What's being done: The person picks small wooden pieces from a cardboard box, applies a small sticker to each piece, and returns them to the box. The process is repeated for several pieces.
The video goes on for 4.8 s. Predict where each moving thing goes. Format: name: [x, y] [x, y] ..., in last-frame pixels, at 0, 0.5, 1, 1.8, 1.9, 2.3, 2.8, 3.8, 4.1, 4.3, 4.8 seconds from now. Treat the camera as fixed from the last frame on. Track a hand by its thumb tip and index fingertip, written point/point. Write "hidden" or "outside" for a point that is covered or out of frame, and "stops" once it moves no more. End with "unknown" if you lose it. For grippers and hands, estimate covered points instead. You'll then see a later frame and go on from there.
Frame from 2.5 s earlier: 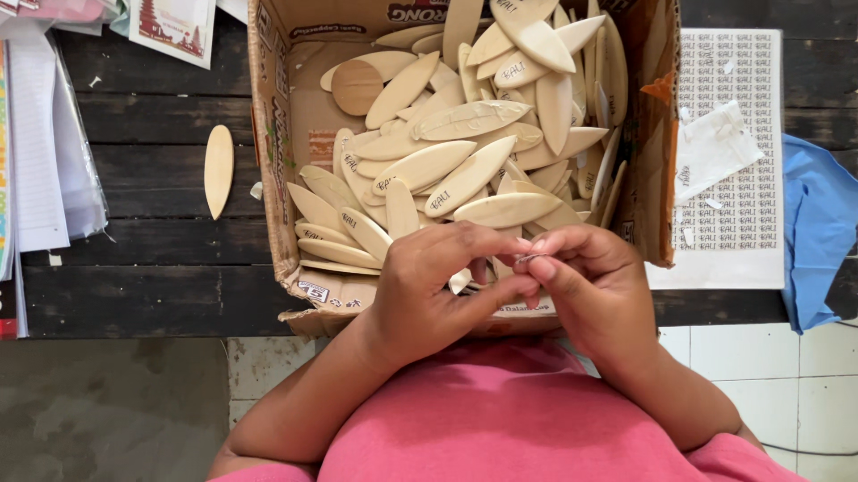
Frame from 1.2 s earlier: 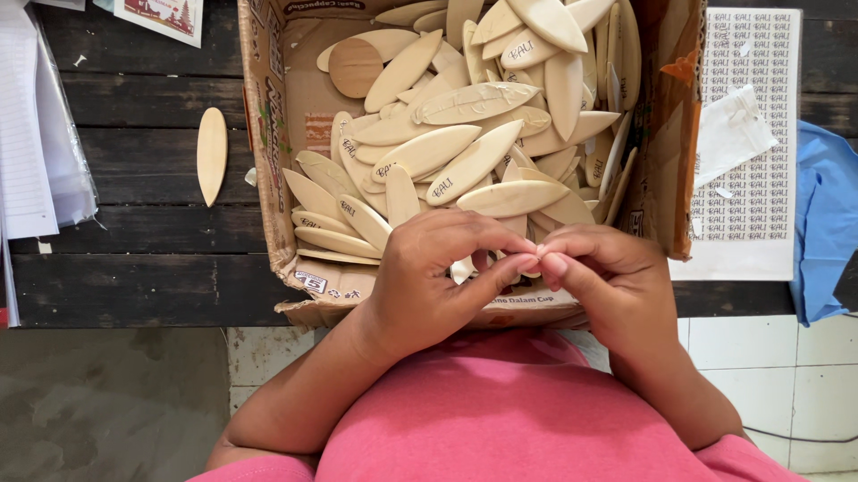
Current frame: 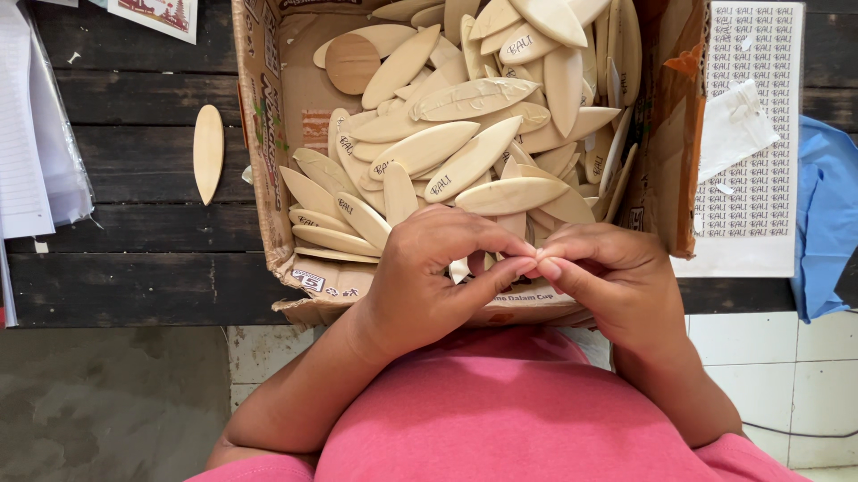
surfboard-shaped wooden piece: [511, 195] [511, 195] [511, 195] [511, 195] [511, 195] [511, 195] [511, 195] [520, 211] [532, 204] [555, 180] [539, 176]
small BALI sticker: [539, 256] [541, 253] [541, 254] [528, 241] [528, 239] [539, 230] [555, 226] [549, 201] [555, 200] [546, 208] [509, 204]
left hand: [533, 263]/[531, 257] [535, 263]/[520, 251] [544, 261]/[536, 259] [519, 241]/[515, 241] [520, 242]/[516, 242] [528, 252]/[537, 238] [521, 241]/[519, 240] [481, 221]/[478, 218] [498, 218]/[496, 214] [491, 201]/[496, 201] [489, 208]/[494, 203]
right hand: [540, 266]/[537, 266] [545, 258]/[546, 261] [547, 259]/[550, 260] [540, 249]/[541, 236] [539, 246]/[541, 243] [547, 230]/[552, 232] [534, 237]/[545, 215] [550, 207]/[554, 193] [562, 206]/[565, 197] [555, 214]/[564, 204] [517, 205]/[524, 206]

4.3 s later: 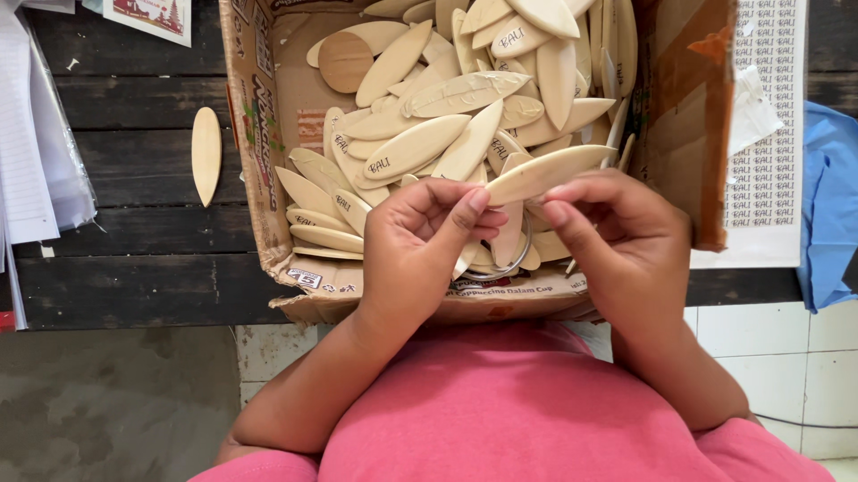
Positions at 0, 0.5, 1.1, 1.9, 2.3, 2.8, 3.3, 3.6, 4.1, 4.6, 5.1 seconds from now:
surfboard-shaped wooden piece: [546, 173] [530, 169] [522, 168] [513, 173] [518, 184] [518, 181] [517, 180] [517, 179] [521, 179] [528, 182] [527, 184]
small BALI sticker: [539, 201] [501, 198] [495, 199] [491, 204] hidden hidden hidden hidden [483, 203] stops
left hand: [482, 195]/[488, 195] [480, 202]/[486, 197] [477, 203]/[484, 197] [491, 217]/[474, 204] [483, 216]/[464, 215] stops
right hand: [548, 207]/[557, 196] [509, 198]/[516, 200] [504, 194]/[510, 199] [494, 199]/[503, 206] [496, 212]/[492, 216] [488, 209]/[497, 217] [489, 208]/[497, 212] [486, 205]/[497, 211] [532, 195]/[597, 183] [493, 200]/[560, 158] [498, 198]/[563, 160]

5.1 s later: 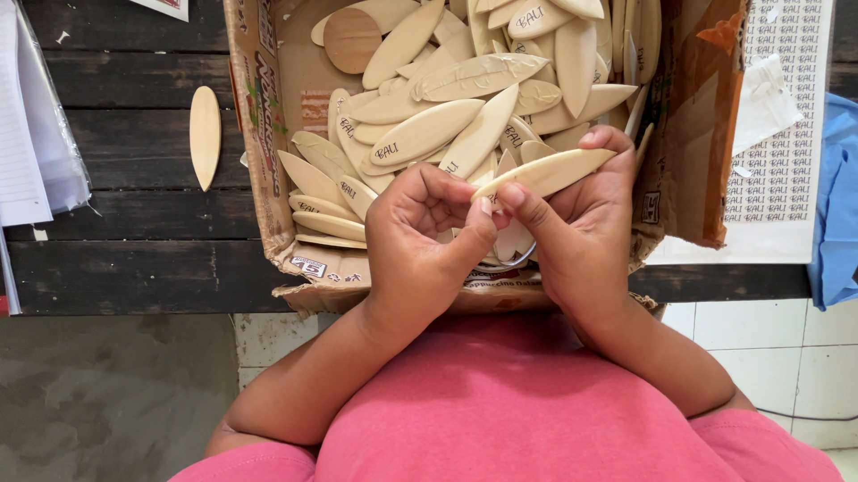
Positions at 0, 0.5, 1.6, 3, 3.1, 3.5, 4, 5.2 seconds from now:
surfboard-shaped wooden piece: [543, 174] [544, 172] [537, 154] [481, 102] stops
surfboard-shaped wooden piece: [404, 43] [404, 43] [404, 43] outside [504, 22] [561, 179] [556, 176] [551, 173]
small BALI sticker: [493, 195] [496, 192] [489, 175] hidden hidden hidden hidden hidden
left hand: [494, 204]/[470, 203] [498, 207]/[477, 200] [458, 181]/[463, 182] [435, 4]/outside [474, 59]/[505, 34] [536, 201]/[541, 169] [514, 189]/[509, 166] [521, 207]/[507, 144]
right hand: [512, 188]/[582, 149] [521, 184]/[583, 150] [614, 156]/[594, 115] [645, 161]/[621, 185] [632, 164]/[607, 163] [587, 181]/[600, 175] [591, 175]/[594, 154] [616, 178]/[619, 147]

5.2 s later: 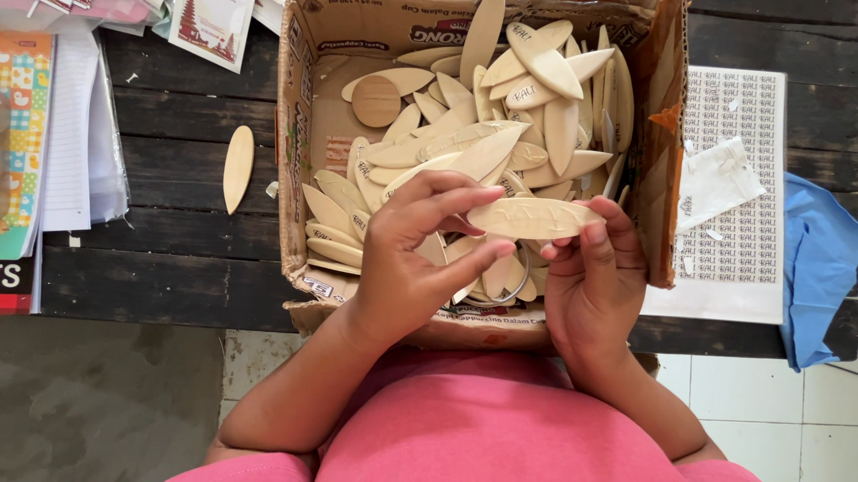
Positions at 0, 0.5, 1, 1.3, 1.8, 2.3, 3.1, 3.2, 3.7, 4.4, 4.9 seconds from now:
surfboard-shaped wooden piece: [536, 218] [542, 226] [541, 232] [527, 235] [525, 235] [517, 232] [535, 241] [535, 241] [550, 232] [544, 227] [517, 240]
left hand: [508, 243]/[498, 190] [515, 248]/[514, 224] [527, 255]/[532, 210] [519, 244]/[520, 202] [515, 239]/[520, 214] [506, 230]/[525, 244] [523, 254]/[514, 226] [531, 269]/[518, 218] [526, 257]/[515, 215] [520, 253]/[499, 202] [499, 234]/[493, 243]
right hand: [595, 229]/[599, 203] [605, 235]/[597, 214] [599, 239]/[594, 219] [581, 243]/[584, 218] [603, 237]/[570, 222] [588, 246]/[561, 237] [583, 256]/[587, 237] [593, 243]/[594, 228] [607, 228]/[608, 219] [600, 231]/[605, 227] [545, 246]/[557, 231]

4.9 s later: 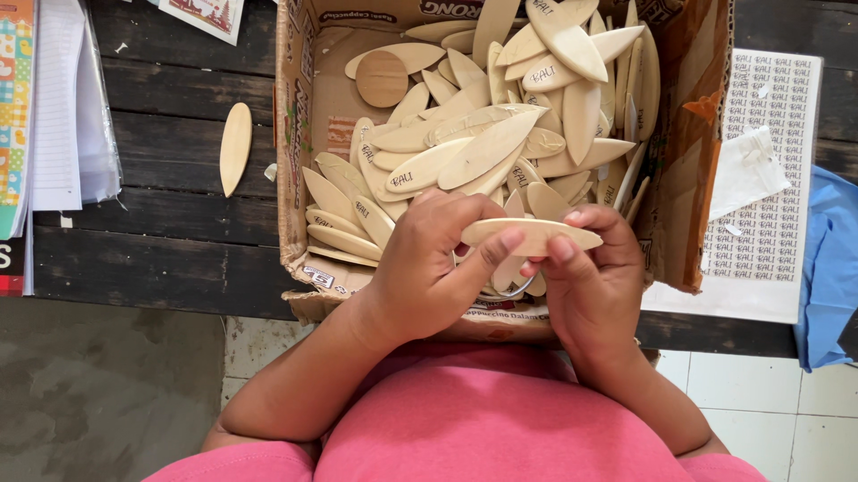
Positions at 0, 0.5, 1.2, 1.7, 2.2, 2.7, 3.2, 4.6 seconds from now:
surfboard-shaped wooden piece: [532, 237] [540, 226] [549, 221] [530, 186] [535, 195] [537, 196] [532, 196] [540, 203]
small BALI sticker: hidden hidden hidden hidden hidden [698, 210] [746, 196] [535, 253]
left hand: [514, 232]/[506, 239] [498, 205]/[500, 256] [514, 227]/[517, 197] [483, 202]/[491, 186] [497, 219]/[514, 199] [502, 222]/[522, 197] [485, 222]/[516, 196] [524, 252]/[522, 250]
right hand: [559, 242]/[573, 225] [614, 220]/[588, 206] [601, 221]/[632, 179] [556, 336]/[577, 250] [717, 213]/[718, 201] [681, 197]/[683, 192] [736, 181]/[733, 188] [540, 263]/[554, 239]

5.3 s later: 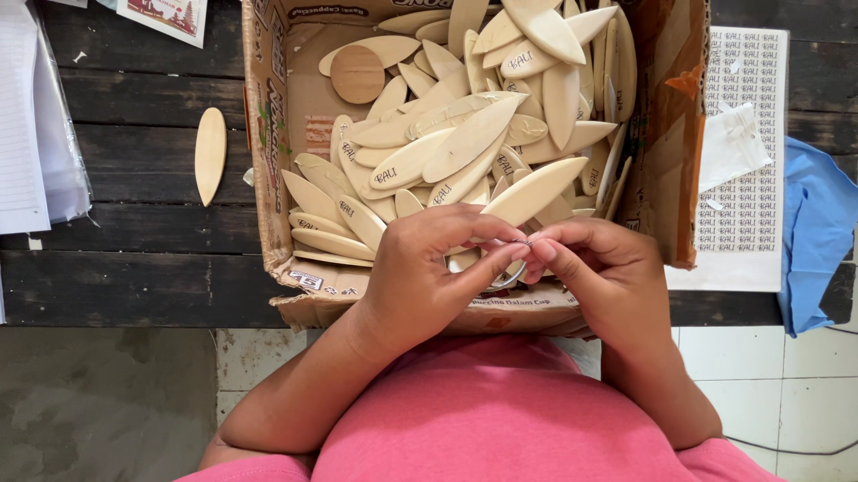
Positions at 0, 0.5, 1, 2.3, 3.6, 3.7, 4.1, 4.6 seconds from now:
surfboard-shaped wooden piece: [530, 195] [533, 205] [531, 207] [527, 208] [522, 181] stops
small BALI sticker: [528, 242] [528, 251] [527, 249] [531, 250] [523, 218] [521, 217] [526, 222] [532, 222]
left hand: [523, 250]/[520, 244] [527, 258]/[521, 249] [524, 257]/[519, 248] [527, 253]/[508, 253] [511, 228]/[509, 230] [511, 228]/[509, 228] [515, 236]/[512, 234] [520, 242]/[517, 230]
right hand: [537, 244]/[528, 253] [535, 252]/[523, 263] [532, 254]/[527, 266] [536, 253]/[534, 258] [843, 239]/[827, 240] [761, 333]/[721, 337] [542, 244]/[548, 220] [549, 219]/[557, 218]

